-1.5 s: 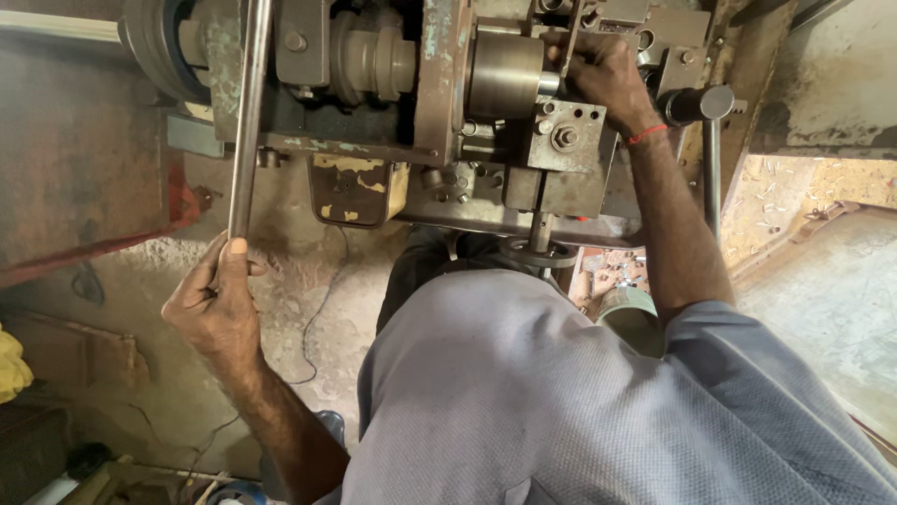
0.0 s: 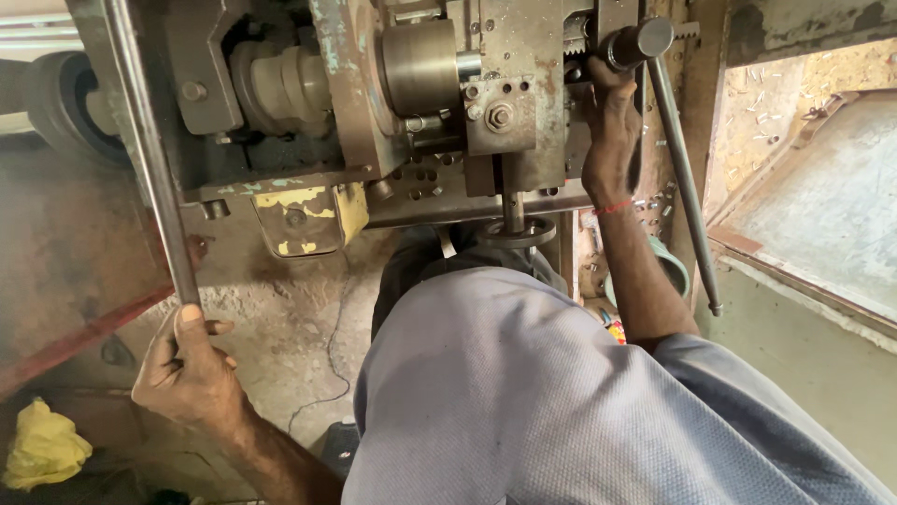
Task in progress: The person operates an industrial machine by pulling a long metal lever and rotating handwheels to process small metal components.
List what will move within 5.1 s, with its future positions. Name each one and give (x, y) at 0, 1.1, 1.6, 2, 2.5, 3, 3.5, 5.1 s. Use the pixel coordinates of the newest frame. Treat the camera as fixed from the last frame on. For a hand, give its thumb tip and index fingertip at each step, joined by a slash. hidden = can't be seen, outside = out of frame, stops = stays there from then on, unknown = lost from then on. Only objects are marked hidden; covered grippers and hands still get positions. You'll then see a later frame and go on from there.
long shiny steel lever: (150, 147) (184, 140) (190, 141) (198, 134) (167, 121) (208, 86) (190, 98) outside
left hand: (187, 306)/(198, 300) (193, 293)/(189, 285) (185, 301)/(193, 283) (186, 307)/(189, 284) (160, 301)/(182, 288) (219, 277)/(227, 257) (274, 288)/(249, 258) outside
right hand: (634, 95)/(599, 65) (602, 121)/(589, 136) (432, 150)/(427, 114) (434, 125)/(432, 84) (429, 102)/(430, 77) (581, 226)/(593, 214) (711, 188)/(724, 222) (636, 239)/(646, 256)

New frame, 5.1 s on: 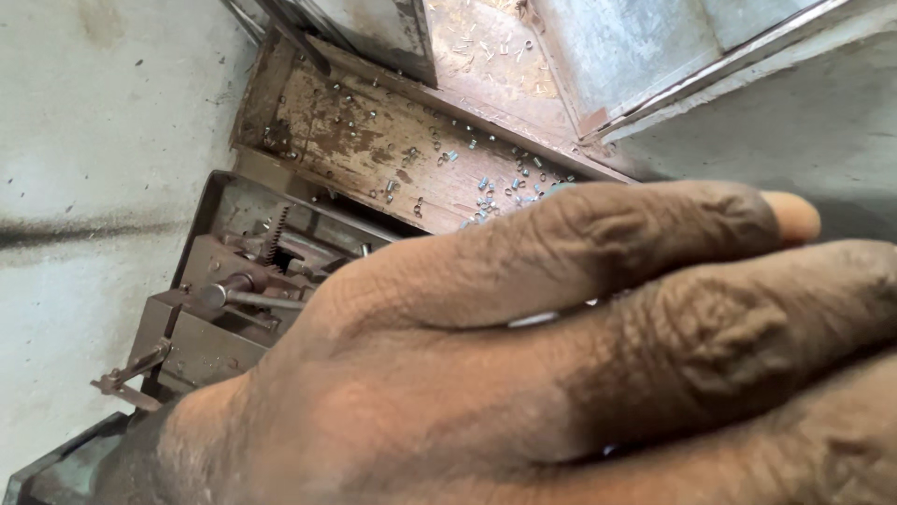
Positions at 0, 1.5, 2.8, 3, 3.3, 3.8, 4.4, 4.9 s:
long shiny steel lever: (314, 161) (314, 161) outside outside outside outside outside outside
dark metal handwheel: (341, 408) (341, 408) (363, 402) (367, 392) (369, 388) (353, 396) (357, 394) (345, 401)
right hand: (401, 318)/(431, 303) (327, 270)/(350, 253) (356, 418)/(363, 406) (356, 431)/(361, 417) (348, 440)/(361, 426) (329, 463)/(354, 455) (355, 441)/(352, 437) (332, 439)/(339, 431)

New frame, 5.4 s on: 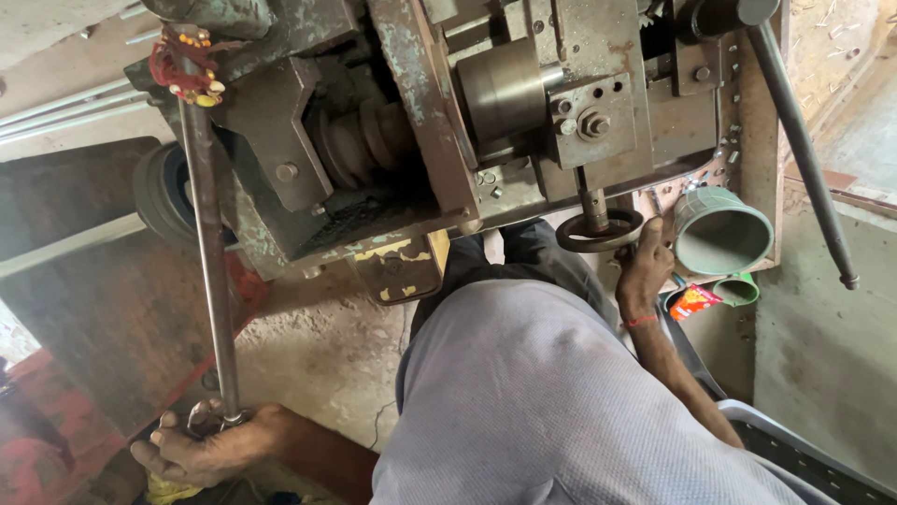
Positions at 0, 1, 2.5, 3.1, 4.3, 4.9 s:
long shiny steel lever: (212, 252) (212, 253) (221, 254) (226, 263) (245, 263) (223, 269)
left hand: (156, 440)/(134, 428) (158, 438)/(134, 434) (220, 426)/(175, 435) (192, 442)/(160, 439) (264, 407)/(219, 431) (193, 429)/(169, 444)
right hand: (659, 220)/(620, 246) (668, 211)/(634, 244) (573, 253)/(569, 245) (570, 257)/(568, 264) (592, 245)/(593, 233) (619, 257)/(610, 257)

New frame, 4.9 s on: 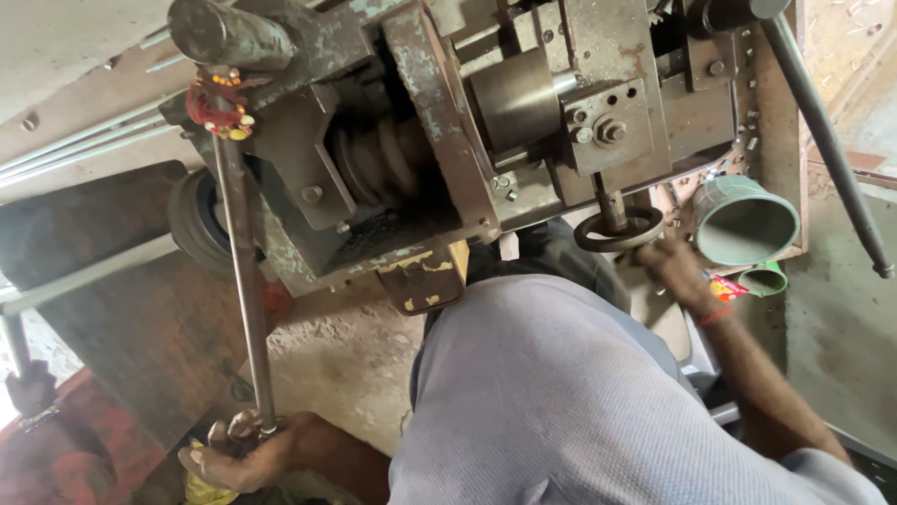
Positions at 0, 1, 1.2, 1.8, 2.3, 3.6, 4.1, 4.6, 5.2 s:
left hand: (224, 433)/(203, 448) (212, 448)/(198, 437) (211, 447)/(198, 436) (224, 433)/(199, 440) (272, 416)/(230, 446) (198, 451)/(181, 432) (202, 455)/(187, 429) (195, 448)/(179, 430) (242, 442)/(208, 441)
right hand: (635, 252)/(626, 252) (692, 207)/(660, 243) (692, 205)/(664, 240) (586, 246)/(589, 244) (606, 247)/(608, 237) (683, 208)/(654, 238) (692, 201)/(661, 230) (598, 240)/(595, 236) (610, 245)/(602, 231)

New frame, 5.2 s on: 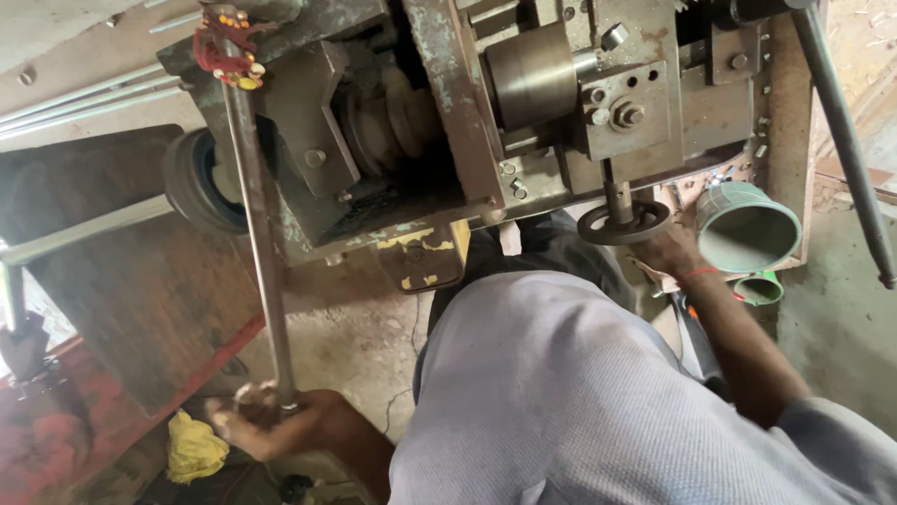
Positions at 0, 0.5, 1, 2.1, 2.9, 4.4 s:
long shiny steel lever: (262, 241) (246, 244) (245, 243) (241, 240) (242, 245) (246, 247)
left hand: (241, 417)/(207, 415) (188, 421)/(171, 401) (195, 419)/(181, 398) (199, 422)/(181, 400) (203, 426)/(187, 402) (209, 422)/(188, 402)
right hand: (618, 242)/(611, 227) (607, 238)/(605, 234) (691, 199)/(659, 236) (637, 238)/(629, 235) (633, 235)/(623, 235) (596, 241)/(590, 250)

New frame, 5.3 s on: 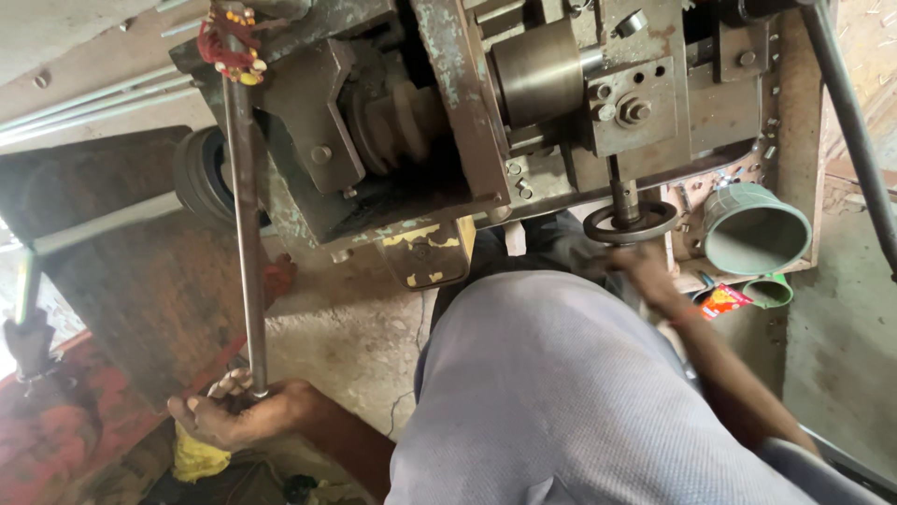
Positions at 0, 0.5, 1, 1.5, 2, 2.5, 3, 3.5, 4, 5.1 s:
left hand: (203, 407)/(176, 398) (188, 409)/(167, 392) (192, 406)/(176, 388) (205, 413)/(193, 386) (229, 392)/(192, 405) (257, 382)/(219, 407) (188, 410)/(181, 384) (205, 401)/(183, 401) (194, 407)/(180, 384) (191, 412)/(178, 389)
right hand: (622, 246)/(604, 252) (670, 217)/(638, 227) (706, 197)/(671, 221) (605, 240)/(600, 250) (605, 249)/(597, 248) (594, 243)/(591, 234) (631, 243)/(624, 237) (675, 215)/(641, 224) (704, 198)/(675, 237) (634, 252)/(621, 253)

